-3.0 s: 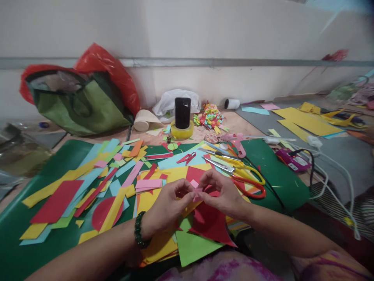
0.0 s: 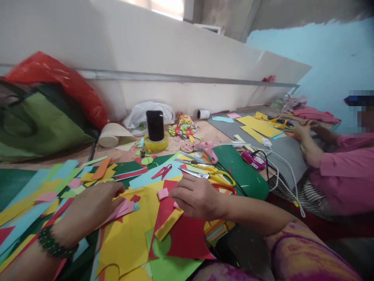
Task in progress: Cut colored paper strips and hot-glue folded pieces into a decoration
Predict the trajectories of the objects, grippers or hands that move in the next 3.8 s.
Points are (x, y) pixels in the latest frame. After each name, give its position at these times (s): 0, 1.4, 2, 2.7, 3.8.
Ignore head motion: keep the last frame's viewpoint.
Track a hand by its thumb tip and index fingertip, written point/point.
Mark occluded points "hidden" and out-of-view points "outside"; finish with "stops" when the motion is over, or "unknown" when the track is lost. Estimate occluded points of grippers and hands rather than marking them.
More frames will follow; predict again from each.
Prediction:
small folded pink paper piece: (176, 205) (178, 205) (178, 205) (178, 205) (166, 198)
pink paper strip: (122, 210) (122, 210) (126, 216) hidden (116, 227)
right hand: (173, 196)/(169, 199) (184, 184)/(184, 184) (199, 193)/(197, 193) (192, 199)/(193, 200) (170, 196)/(171, 198)

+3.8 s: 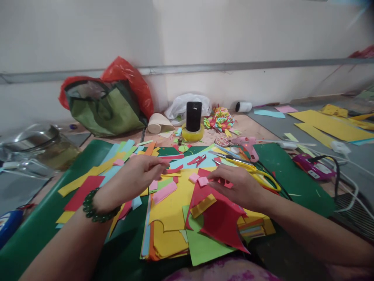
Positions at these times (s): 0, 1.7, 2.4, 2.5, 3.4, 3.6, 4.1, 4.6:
pink hot glue gun: (248, 145) (239, 189) (230, 188) (231, 189) (235, 187) (258, 166) (247, 142) (246, 144)
pink paper strip: (165, 191) (203, 194) (203, 194) (203, 194) (204, 194) (203, 194) (203, 190) (203, 185)
left hand: (169, 165)/(168, 174) (200, 193)/(197, 197) (202, 192)/(198, 199) (202, 193)/(198, 199) (202, 195)/(198, 198) (201, 194)/(197, 199) (204, 188)/(200, 194) (206, 181)/(197, 185)
right hand: (209, 179)/(209, 181) (234, 201)/(226, 196) (227, 198)/(228, 195) (227, 198)/(229, 197) (232, 197)/(231, 194) (241, 173)/(227, 168) (238, 143)/(246, 154) (244, 167)/(243, 169)

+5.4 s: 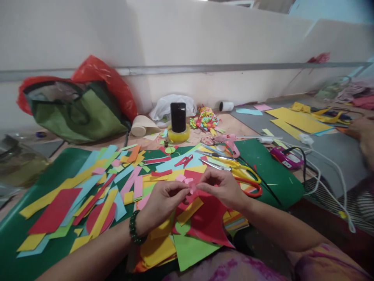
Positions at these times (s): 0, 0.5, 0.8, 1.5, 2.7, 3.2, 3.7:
pink paper strip: (192, 188) (193, 190) (193, 191) (192, 191) (179, 177) (178, 182) (178, 182)
left hand: (191, 190)/(192, 199) (191, 194)/(192, 202) (192, 194)/(192, 204) (197, 191)/(192, 196) (155, 196)/(148, 195) (155, 191)/(151, 196) (149, 180)/(144, 187)
right hand: (195, 185)/(202, 188) (193, 187)/(200, 189) (192, 188)/(201, 185) (191, 189)/(200, 183) (184, 171)/(179, 163) (181, 157)/(179, 152) (179, 177)/(175, 177)

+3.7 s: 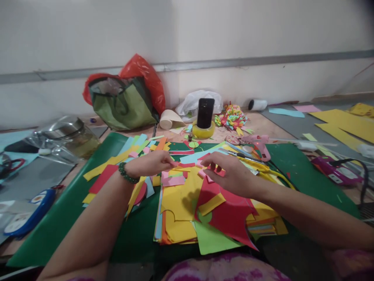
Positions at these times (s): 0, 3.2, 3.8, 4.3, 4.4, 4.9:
pink hot glue gun: (258, 143) (268, 161) (260, 139) (265, 139) stops
pink paper strip: (174, 180) (209, 191) (203, 166) (209, 172) (209, 173) (213, 173)
left hand: (177, 167)/(172, 173) (205, 190)/(204, 189) (204, 166)/(199, 168) (215, 172)/(206, 175) (214, 173)/(206, 174) (215, 175)/(214, 182)
right hand: (206, 169)/(202, 168) (258, 161)/(248, 157) (253, 146)/(266, 153) (222, 181)/(215, 184) (218, 183)/(213, 186) (212, 171)/(220, 173)

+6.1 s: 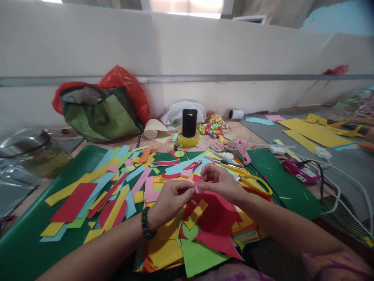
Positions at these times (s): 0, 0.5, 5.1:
pink hot glue gun: (241, 148) (241, 148) (227, 185)
left hand: (198, 189)/(201, 198) (200, 192)/(201, 197) (189, 207)/(182, 211)
right hand: (195, 187)/(202, 177) (196, 187)/(203, 178) (225, 200)/(222, 197)

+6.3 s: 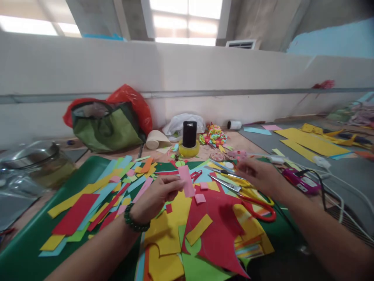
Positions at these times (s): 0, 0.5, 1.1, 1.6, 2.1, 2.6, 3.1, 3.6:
pink paper strip: (186, 181) (189, 186) (193, 189) (194, 189) (194, 194) (195, 195) (207, 173) (202, 189)
left hand: (188, 182)/(176, 193) (192, 187)/(182, 201) (198, 190)/(192, 203) (194, 193)/(194, 200) (193, 189)/(191, 195) (197, 195)/(193, 197) (176, 177)/(174, 177) (156, 198)/(155, 197)
right hand: (234, 170)/(234, 171) (195, 195)/(192, 197) (192, 186)/(198, 188) (192, 187)/(199, 182) (191, 191)/(197, 184) (191, 190)/(197, 185) (209, 172)/(208, 164) (201, 179)/(200, 175)

